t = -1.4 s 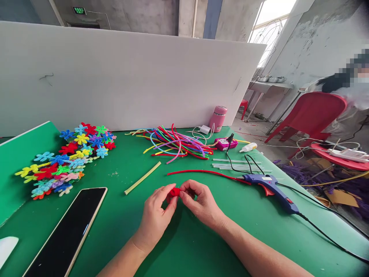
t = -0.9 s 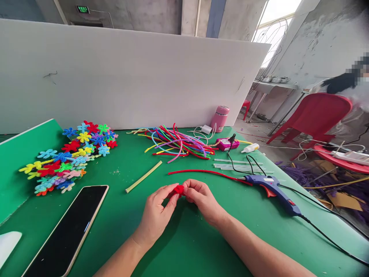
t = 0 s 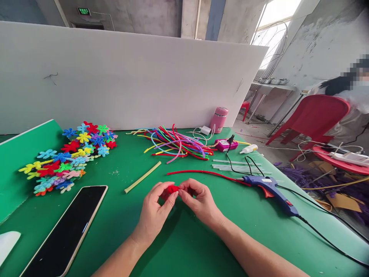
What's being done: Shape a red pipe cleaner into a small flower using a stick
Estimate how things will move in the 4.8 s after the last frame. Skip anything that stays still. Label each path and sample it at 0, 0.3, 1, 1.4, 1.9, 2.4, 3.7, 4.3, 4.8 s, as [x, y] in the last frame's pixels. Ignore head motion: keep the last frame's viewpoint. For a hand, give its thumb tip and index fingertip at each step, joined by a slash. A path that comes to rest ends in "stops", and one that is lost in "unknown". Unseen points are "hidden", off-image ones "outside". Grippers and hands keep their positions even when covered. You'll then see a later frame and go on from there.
red pipe cleaner flower: [172, 190] [174, 192] [177, 195] [178, 197] [176, 193] [173, 191] [174, 195] stops
left hand: [176, 192]/[176, 186] [175, 195]/[180, 186] [177, 198]/[183, 191] [176, 198]/[184, 192] [177, 196]/[178, 193] [176, 191]/[175, 188] [178, 195]/[177, 200] [171, 184]/[177, 196] [174, 188]/[177, 197]

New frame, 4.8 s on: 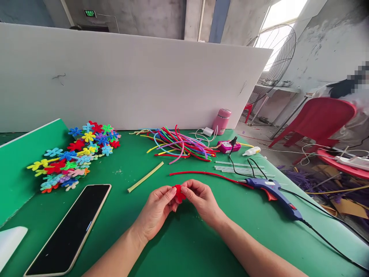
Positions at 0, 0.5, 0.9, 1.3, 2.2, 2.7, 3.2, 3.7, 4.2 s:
red pipe cleaner flower: [179, 193] [179, 196] [176, 198] [176, 200] [179, 197] [178, 195] [177, 194] [178, 198] [178, 202]
left hand: [177, 189]/[180, 197] [178, 190]/[181, 200] [179, 193]/[181, 205] [177, 193]/[177, 208] [181, 190]/[181, 197] [181, 192]/[181, 196] [180, 191]/[179, 198] [181, 195]/[179, 198] [183, 199]/[178, 204]
right hand: [182, 187]/[183, 193] [181, 190]/[182, 196] [180, 194]/[179, 198] [180, 194]/[179, 199] [181, 191]/[181, 195] [182, 190]/[182, 194] [182, 191]/[179, 190] [183, 195]/[179, 198] [182, 198]/[181, 203]

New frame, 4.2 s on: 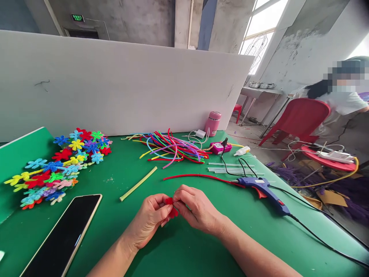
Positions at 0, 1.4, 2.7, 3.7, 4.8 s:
red pipe cleaner flower: [171, 208] [173, 206] [172, 204] [171, 197] [174, 196]
left hand: [176, 205]/[172, 210] [176, 203]/[170, 207] [176, 200]/[172, 205] [169, 202]/[171, 201] [169, 201]/[174, 201]
right hand: [176, 203]/[174, 209] [177, 205]/[175, 208] [174, 197]/[176, 204] [174, 198]/[173, 197] [174, 199]/[172, 201]

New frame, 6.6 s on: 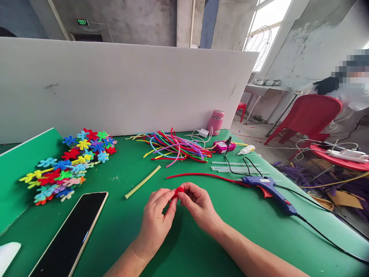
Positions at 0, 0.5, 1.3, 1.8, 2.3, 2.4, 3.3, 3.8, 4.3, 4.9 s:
red pipe cleaner flower: [179, 192] [179, 192] [178, 191] [178, 191] [178, 191] [178, 191] [175, 193] [175, 202] [175, 196] [175, 192]
left hand: [175, 199]/[181, 192] [176, 200]/[181, 205] [173, 197]/[175, 199] [173, 197]/[174, 200] [172, 198]/[174, 202] [173, 197]/[174, 201] [174, 192]/[176, 195] [176, 194]/[177, 199] [175, 194]/[178, 194] [174, 193]/[176, 190]
right hand: [179, 193]/[178, 196] [179, 195]/[178, 198] [177, 192]/[178, 196] [177, 192]/[178, 196] [176, 193]/[178, 197] [177, 193]/[178, 197] [178, 190]/[177, 196] [177, 197]/[180, 204] [181, 194]/[180, 199] [183, 188]/[181, 185]

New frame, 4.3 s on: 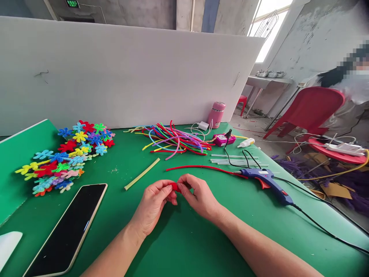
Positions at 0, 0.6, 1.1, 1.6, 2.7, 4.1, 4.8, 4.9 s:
red pipe cleaner flower: [175, 187] [174, 183] [174, 183] [175, 187] [170, 190] [171, 195] [168, 192] [168, 192]
left hand: [174, 185]/[177, 186] [174, 184]/[175, 181] [174, 187]/[175, 182] [176, 190]/[177, 186] [169, 193]/[169, 185] [169, 192]/[173, 191] [167, 188]/[173, 189] [168, 189]/[174, 191]
right hand: [180, 185]/[179, 190] [182, 179]/[180, 177] [180, 186]/[175, 186] [178, 186]/[178, 191] [172, 188]/[176, 195] [175, 188]/[178, 194] [172, 188]/[174, 191] [172, 188]/[175, 192]

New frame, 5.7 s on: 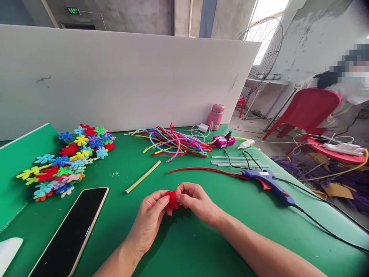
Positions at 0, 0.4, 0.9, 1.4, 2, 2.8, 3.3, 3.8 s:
right hand: [174, 195]/[179, 201] [174, 194]/[179, 200] [174, 192]/[179, 201] [177, 186]/[177, 193] [178, 197]/[175, 195] [175, 194]/[174, 195] [174, 198]/[171, 199] [175, 198]/[175, 199]

